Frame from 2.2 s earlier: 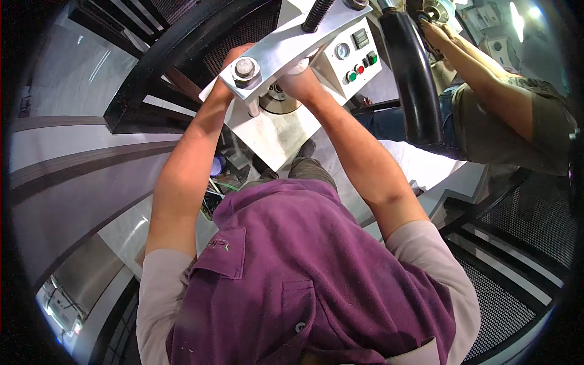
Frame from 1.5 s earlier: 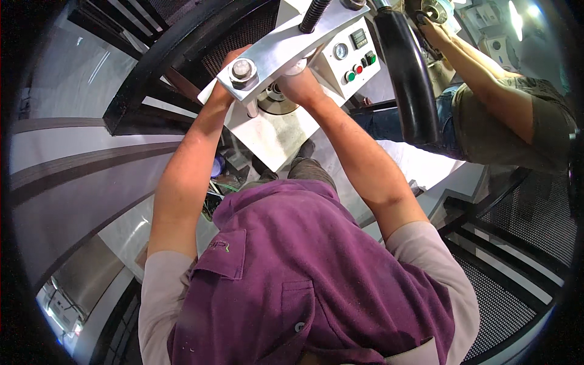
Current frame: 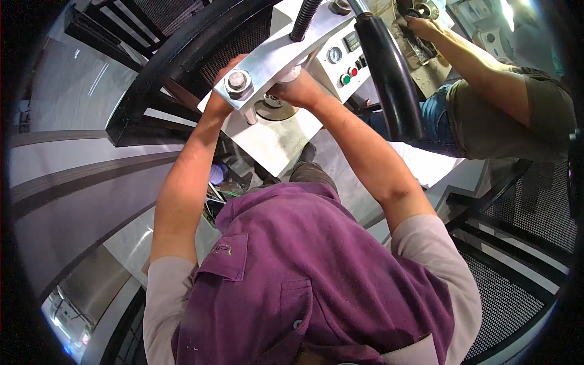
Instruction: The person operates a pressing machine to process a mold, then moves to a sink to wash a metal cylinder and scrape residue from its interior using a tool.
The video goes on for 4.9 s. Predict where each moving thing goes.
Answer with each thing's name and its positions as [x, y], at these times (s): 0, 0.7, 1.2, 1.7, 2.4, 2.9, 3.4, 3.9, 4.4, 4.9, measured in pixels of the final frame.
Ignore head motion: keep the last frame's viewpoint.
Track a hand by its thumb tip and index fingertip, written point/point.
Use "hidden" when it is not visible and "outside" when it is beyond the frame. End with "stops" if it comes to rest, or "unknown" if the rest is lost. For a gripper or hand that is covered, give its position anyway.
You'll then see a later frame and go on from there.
left hand: [260, 81]/[258, 58] [259, 83]/[262, 64] [257, 83]/[257, 64] [258, 81]/[260, 68] [272, 75]/[275, 60] [256, 82]/[256, 65] [255, 82]/[255, 67] [255, 82]/[254, 64] [256, 78]/[257, 66] [254, 81]/[257, 70]
right hand: [267, 87]/[262, 76] [271, 86]/[263, 78] [269, 89]/[262, 77] [265, 88]/[259, 77] [291, 84]/[286, 76] [273, 88]/[266, 78] [269, 83]/[263, 74] [267, 88]/[260, 79] [270, 85]/[264, 76] [267, 94]/[265, 83]

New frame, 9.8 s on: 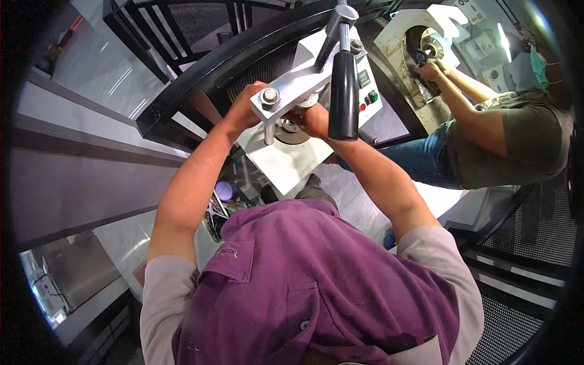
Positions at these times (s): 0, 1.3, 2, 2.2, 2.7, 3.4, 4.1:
thin flat metal scraping tool: hidden hidden [330, 120] [336, 109] hidden hidden hidden
left hand: [281, 107]/[279, 98] [274, 103]/[276, 98] [193, 148]/[196, 138] [201, 180]/[205, 175] [211, 205]/[216, 203] stops
right hand: [287, 121]/[282, 108] [284, 117]/[277, 110] [328, 122]/[328, 115] [323, 114]/[324, 114] [313, 114]/[319, 111] [310, 112]/[316, 107] [310, 114]/[312, 109]

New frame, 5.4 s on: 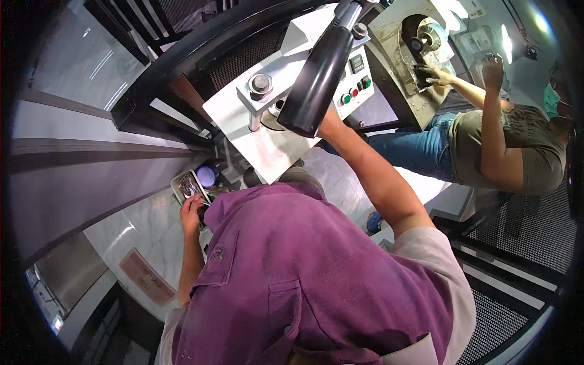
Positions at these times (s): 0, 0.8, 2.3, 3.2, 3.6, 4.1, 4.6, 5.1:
thin flat metal scraping tool: hidden hidden [356, 138] [356, 143] [356, 142] [352, 144] [350, 154] [299, 103]
left hand: [196, 196]/[198, 193] [197, 199]/[199, 195] [196, 210]/[199, 209] [218, 222]/[220, 223] [240, 233]/[241, 234] [246, 238]/[246, 237] [238, 239]/[240, 237] [243, 238]/[244, 236]
right hand: [290, 111]/[291, 102] [293, 89]/[292, 82] [349, 132]/[346, 133] [353, 145]/[352, 130] [360, 137]/[351, 127] [350, 145]/[345, 143] [354, 160]/[349, 151] [312, 105]/[304, 99]

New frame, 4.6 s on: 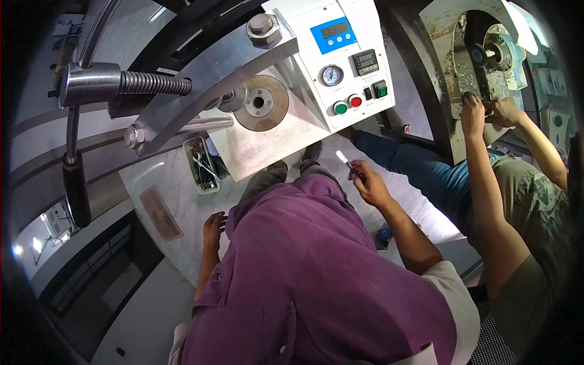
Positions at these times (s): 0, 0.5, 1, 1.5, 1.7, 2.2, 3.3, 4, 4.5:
thin flat metal scraping tool: [351, 167] [280, 102] [272, 97] [267, 98] [272, 96] [289, 116] [298, 197] [297, 167] [249, 194]
left hand: [219, 213]/[224, 211] [223, 214]/[228, 211] [235, 225]/[238, 223] [230, 221]/[236, 218] [228, 221]/[233, 218] [229, 222]/[234, 220] [226, 224]/[230, 222] [224, 260]/[227, 256] [236, 285]/[237, 284]
right hand: [354, 176]/[352, 163] [295, 107]/[289, 98] [285, 105]/[288, 100] [281, 103]/[283, 100] [285, 102]/[290, 100] [304, 127]/[304, 118] [303, 198]/[302, 194] [292, 166]/[299, 167] [250, 195]/[253, 195]

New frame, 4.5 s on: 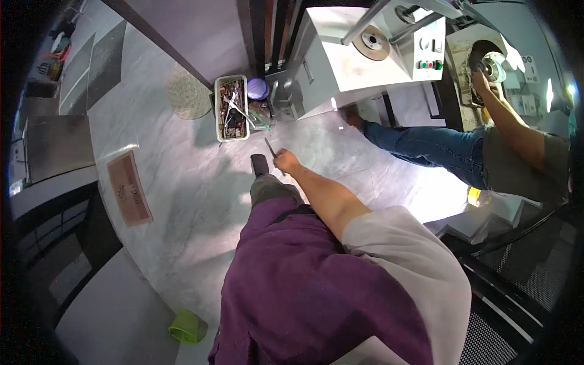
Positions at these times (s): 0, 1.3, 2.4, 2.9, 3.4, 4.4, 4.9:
thin flat metal scraping tool: [275, 155] [257, 131] [100, 39] [71, 38] hidden hidden hidden
left hand: [233, 273]/[232, 273] [78, 206]/[82, 209] [74, 120]/[74, 122] [43, 93]/[44, 93] unknown
right hand: [277, 156]/[278, 158] [246, 136]/[255, 135] [99, 38]/[101, 41] [72, 39]/[73, 38] unknown

